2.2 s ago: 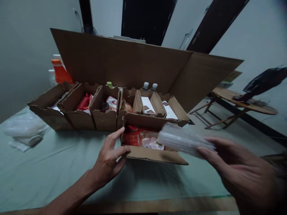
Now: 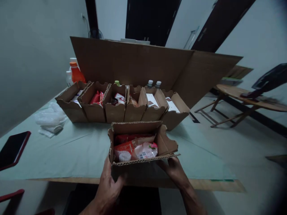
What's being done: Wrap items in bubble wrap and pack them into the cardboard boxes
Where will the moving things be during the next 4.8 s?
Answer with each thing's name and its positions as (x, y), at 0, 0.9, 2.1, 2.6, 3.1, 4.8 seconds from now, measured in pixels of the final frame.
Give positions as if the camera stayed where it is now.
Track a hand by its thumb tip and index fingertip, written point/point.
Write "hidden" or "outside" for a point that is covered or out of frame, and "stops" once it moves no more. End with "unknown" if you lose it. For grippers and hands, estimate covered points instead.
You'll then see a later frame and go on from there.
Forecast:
cardboard box with red and pink packets: (140, 146) (207, 148) (188, 112) stops
cardboard box with white carton: (174, 110) (174, 110) (177, 110) (200, 154) (206, 166) (138, 122)
left hand: (122, 169)/(114, 149) (150, 156)/(154, 150) (143, 145)/(147, 143) (142, 144)/(145, 140) (165, 150)/(167, 137) (78, 142)/(81, 133)
right hand: (155, 156)/(154, 152) (196, 170)/(197, 161) (176, 121)/(174, 114) (224, 191)/(216, 182) (205, 190)/(209, 182) unknown

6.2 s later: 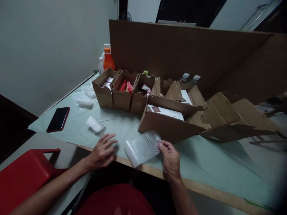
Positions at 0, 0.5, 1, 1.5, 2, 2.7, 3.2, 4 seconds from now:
long bubble wrap strip: (143, 149) (149, 149) (156, 152) (157, 150) (158, 152) (154, 153) (158, 151) (163, 152)
curled bubble wrap sheet: (96, 125) (96, 125) (96, 125) (95, 125) (83, 113) (78, 114) stops
left hand: (114, 152)/(116, 154) (138, 172)/(144, 159) (119, 148)/(123, 148) (101, 134)/(102, 126) (83, 119)/(86, 110) (124, 156)/(134, 151) (118, 142)/(124, 143) (133, 140)/(139, 135)
right hand: (157, 142)/(157, 143) (164, 148)/(165, 148) (179, 157)/(180, 158) (178, 158)/(180, 158) (178, 158)/(180, 159) (178, 161)/(177, 161) (186, 166)/(187, 165) (195, 166)/(194, 160)

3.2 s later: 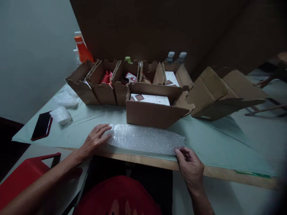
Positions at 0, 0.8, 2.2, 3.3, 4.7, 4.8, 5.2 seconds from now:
long bubble wrap strip: (143, 139) (149, 141) (138, 141) (112, 149) (110, 131) stops
left hand: (105, 137)/(111, 137) (118, 132)/(124, 126) (104, 138)/(103, 132) (102, 127)/(107, 118) (102, 149)/(107, 139) (103, 146)/(106, 137) (104, 144)/(106, 135)
right hand: (175, 148)/(176, 147) (183, 147)/(183, 141) (171, 138)/(171, 132) (118, 172)/(116, 170) (119, 145)/(114, 143) (120, 143)/(115, 139) (117, 142)/(113, 139)

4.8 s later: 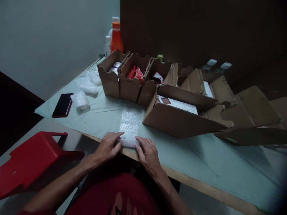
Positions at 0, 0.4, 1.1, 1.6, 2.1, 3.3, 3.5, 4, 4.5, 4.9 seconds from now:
cardboard box with white carton: (182, 113) (182, 113) (182, 113) (182, 113) (182, 113) (180, 116) (180, 116) (184, 116) (184, 123) (181, 130)
long bubble wrap strip: (130, 130) (130, 127) (131, 134) (129, 129) (137, 142) (211, 114) (207, 114) (211, 116) (214, 127) (212, 136)
left hand: (119, 142)/(124, 134) (121, 141)/(125, 132) (122, 142)/(127, 133) (123, 131)/(122, 123) (136, 147)/(140, 143) (148, 115)/(147, 116) (148, 115)/(147, 116) (147, 114)/(145, 113) (158, 130)/(152, 118) (151, 135)/(144, 121)
right hand: (138, 145)/(134, 139) (134, 142)/(130, 138) (135, 144)/(130, 139) (136, 136)/(132, 131) (141, 150)/(143, 136) (220, 114)/(220, 113) (212, 113)/(206, 112) (256, 131)/(249, 126) (195, 144)/(194, 135) (192, 149)/(192, 138)

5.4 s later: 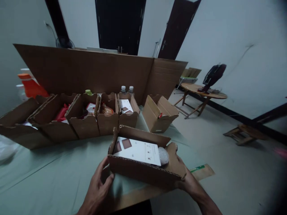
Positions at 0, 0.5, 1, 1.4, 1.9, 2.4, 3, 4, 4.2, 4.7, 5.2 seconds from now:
cardboard box with white carton: (143, 158) (162, 149) (161, 138) (159, 133) (148, 116) (143, 112) stops
cardboard box with white carton: (128, 110) (128, 110) (128, 110) (128, 110) (128, 110) (128, 110) (128, 110) (156, 162) (120, 147) (94, 138) (86, 138)
long bubble wrap strip: (163, 156) (177, 157) (170, 150) (165, 148) hidden hidden hidden hidden hidden hidden hidden
left hand: (113, 172)/(111, 156) (140, 147)/(131, 134) (147, 152)/(143, 140) (144, 149)/(141, 138) (140, 144)/(136, 135) (140, 144)/(136, 136) (141, 145)/(137, 136) (127, 165)/(122, 144) (96, 160)/(93, 146) (77, 157)/(74, 145) (78, 158)/(74, 144)
right hand: (168, 174)/(168, 155) (172, 168)/(170, 157) (163, 160)/(164, 157) (158, 157)/(159, 154) (151, 133)/(151, 137) (143, 132)/(142, 129) (130, 118)/(128, 110) (170, 183)/(173, 174) (138, 164)/(139, 156) (117, 148)/(121, 137) (99, 156)/(102, 139)

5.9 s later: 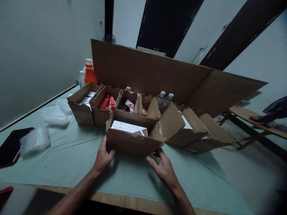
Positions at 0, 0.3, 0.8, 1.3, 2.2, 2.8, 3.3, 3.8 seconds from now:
curled bubble wrap sheet: (35, 142) (35, 142) (35, 142) (35, 139) (105, 179) (112, 175) (53, 143) (53, 143)
crumpled bubble wrap piece: (55, 116) (55, 116) (55, 116) (55, 116) (55, 116) (55, 116) (55, 116) (66, 131)
left hand: (113, 148)/(109, 133) (114, 147)/(110, 132) (78, 152)/(77, 139) (34, 139)/(41, 134) (101, 170)/(93, 174) (90, 163)/(91, 162) (44, 128)/(48, 119) (56, 132)/(61, 130)
right hand: (151, 154)/(152, 146) (147, 161)/(149, 152) (124, 177)/(121, 170) (123, 177)/(121, 170) (136, 171)/(131, 169) (135, 163)/(134, 161) unknown

